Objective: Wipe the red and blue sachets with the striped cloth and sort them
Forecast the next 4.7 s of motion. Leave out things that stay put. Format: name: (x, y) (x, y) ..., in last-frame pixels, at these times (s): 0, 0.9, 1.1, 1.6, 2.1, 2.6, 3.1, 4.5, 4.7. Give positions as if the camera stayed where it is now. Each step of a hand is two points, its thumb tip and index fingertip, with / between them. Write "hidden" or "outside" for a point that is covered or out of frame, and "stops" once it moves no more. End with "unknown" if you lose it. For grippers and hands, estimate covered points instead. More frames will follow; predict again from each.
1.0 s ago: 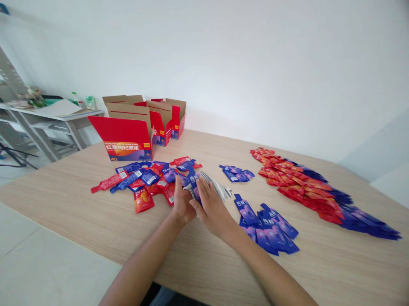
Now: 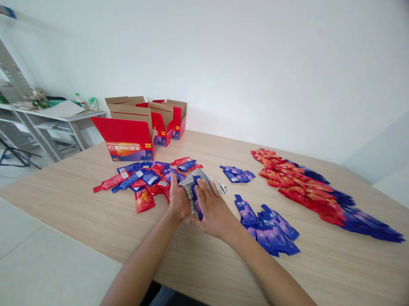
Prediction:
striped cloth: (196, 185) (197, 183) (197, 185) (205, 205) (204, 204) (204, 202) (187, 184) (194, 189) (194, 189)
blue sachet: (197, 199) (200, 211) (199, 208) (210, 188) (205, 178) (214, 178) (200, 182) (203, 182) (204, 181)
left hand: (174, 175)/(202, 172) (173, 175)/(199, 172) (176, 175)/(201, 173) (189, 181)/(216, 181) unknown
right hand: (188, 219)/(193, 187) (187, 234)/(190, 190) (186, 233)/(192, 187) (199, 198)/(202, 177) (198, 194)/(195, 180) (209, 185)/(209, 174) (198, 198)/(191, 189) (201, 197)/(195, 191) (205, 193)/(197, 189)

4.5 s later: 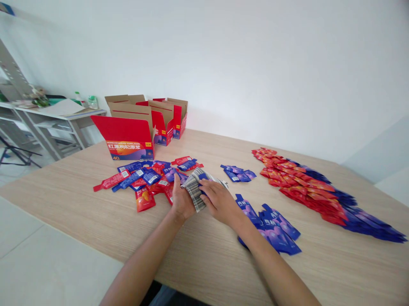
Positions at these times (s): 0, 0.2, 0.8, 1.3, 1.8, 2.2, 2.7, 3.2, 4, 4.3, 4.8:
striped cloth: (195, 189) (195, 189) (195, 189) (208, 199) (200, 190) (201, 192) (215, 194) (208, 184) (217, 190) (195, 180) (210, 203)
blue sachet: (204, 181) (205, 180) (204, 181) (216, 181) (216, 188) (212, 188) (200, 184) (188, 186) (192, 189) (201, 183) (215, 177)
right hand: (202, 196)/(196, 190) (206, 193)/(198, 188) (204, 189)/(204, 179) (218, 179)/(217, 172) (214, 180)/(217, 173) (207, 189)/(202, 179) (199, 195)/(197, 178) (192, 203)/(187, 184) (191, 202)/(190, 186) (197, 195)/(195, 184) (213, 183)/(209, 176)

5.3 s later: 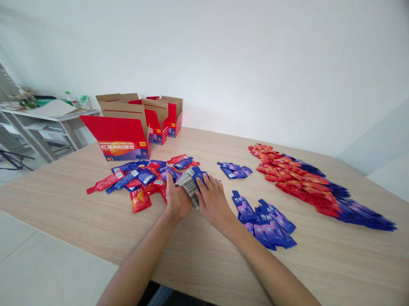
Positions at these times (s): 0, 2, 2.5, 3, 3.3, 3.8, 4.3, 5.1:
striped cloth: (189, 185) (214, 205) (224, 213) (226, 213) (219, 209) (213, 202) (205, 196) (208, 209)
blue sachet: (200, 179) (170, 178) stops
small bunch of blue sachets: (235, 170) (235, 170) (233, 169) (233, 171) (233, 178) (236, 194) (240, 204) (240, 204)
blue sachet: hidden hidden hidden hidden hidden hidden (232, 180) (219, 187)
left hand: (169, 173)/(197, 170) (214, 193)/(213, 191) (221, 200)/(218, 201) (222, 202)/(220, 202) (218, 198)/(221, 202) (205, 188)/(213, 190) (190, 183)/(203, 182) (200, 186)/(219, 191)
right hand: (198, 191)/(196, 180) (216, 191)/(213, 184) (223, 171)/(235, 163) (226, 170)/(233, 168) unknown

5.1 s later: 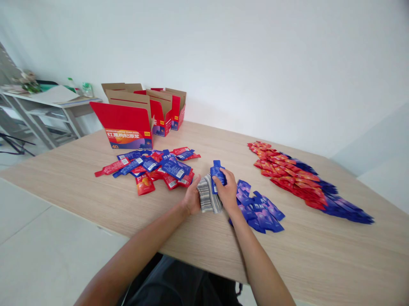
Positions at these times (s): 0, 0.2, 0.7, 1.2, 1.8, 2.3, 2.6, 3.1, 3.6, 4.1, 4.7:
striped cloth: (207, 196) (205, 191) (189, 177) (195, 179) (203, 184) (195, 172) (205, 178) (214, 187) (199, 171) (212, 185) (202, 191)
blue sachet: (217, 177) (214, 177) (201, 180) (202, 189) (209, 185) (195, 190) (199, 199) (201, 207) (191, 186) (201, 181) (210, 175)
left hand: (200, 175)/(218, 181) (194, 172)/(213, 174) (174, 165)/(198, 163) (185, 168)/(206, 167) (197, 175)/(212, 172) (177, 163)/(194, 161) (190, 169)/(206, 171) (202, 176)/(205, 182) (191, 169)/(194, 173) (192, 172)/(207, 177) (195, 172)/(211, 176)
right hand: (215, 176)/(218, 168) (210, 179)/(211, 171) (195, 197)/(199, 176) (190, 205)/(201, 177) (196, 203)/(209, 172) (186, 205)/(193, 179) (194, 197)/(199, 177) (192, 196)/(201, 175) (184, 202)/(188, 182) (196, 196)/(198, 181) (211, 180)/(209, 175)

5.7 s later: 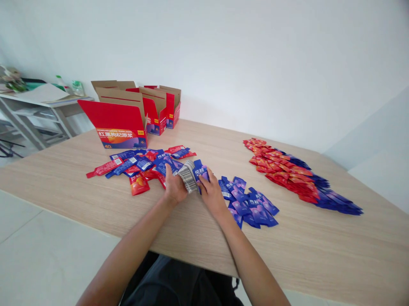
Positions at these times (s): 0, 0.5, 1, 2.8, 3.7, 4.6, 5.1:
striped cloth: (188, 178) (198, 188) (199, 175) (200, 182) (198, 176) (205, 191) (196, 181)
blue sachet: (200, 175) (208, 173) (188, 179) (189, 159) stops
blue sachet: hidden hidden hidden hidden (196, 181) (218, 180) (212, 180)
left hand: (167, 164)/(194, 163) (186, 169)/(209, 172) (170, 164)/(194, 165) (190, 169)/(199, 171) (175, 166)/(200, 169) (191, 170)/(212, 175) (173, 165)/(202, 167)
right hand: (200, 183)/(196, 176) (202, 183)/(207, 168) (190, 195)/(194, 176) unknown

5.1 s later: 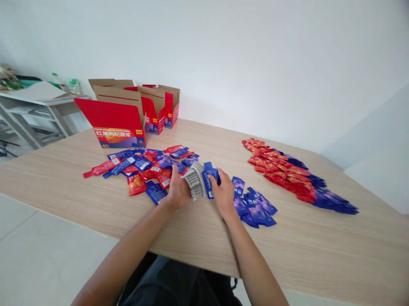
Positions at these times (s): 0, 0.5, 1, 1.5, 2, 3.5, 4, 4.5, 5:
striped cloth: (195, 181) (205, 193) (192, 184) (191, 176) (198, 192) (201, 193) (190, 178) (190, 177) (195, 181)
blue sachet: (211, 180) (215, 180) (197, 181) (196, 185) (204, 181) (211, 173) (185, 162) (179, 159) (179, 159)
blue sachet: (224, 190) (224, 190) (224, 190) (224, 190) (224, 190) hidden (222, 187) (217, 180) (203, 173)
left hand: (173, 165)/(201, 168) (190, 173)/(216, 177) (179, 165)/(205, 167) (168, 163)/(198, 163) (185, 172)/(211, 175) (210, 187)/(212, 181) (186, 163)/(185, 165) (188, 167)/(186, 168) (194, 172)/(204, 173)
right hand: (210, 175)/(214, 169) (218, 174)/(218, 174) (196, 190)/(195, 174) (193, 195)/(191, 177) (201, 187)/(203, 169) (212, 177)/(211, 168) (218, 180)/(223, 179) (219, 182)/(217, 185) (208, 180)/(204, 175)

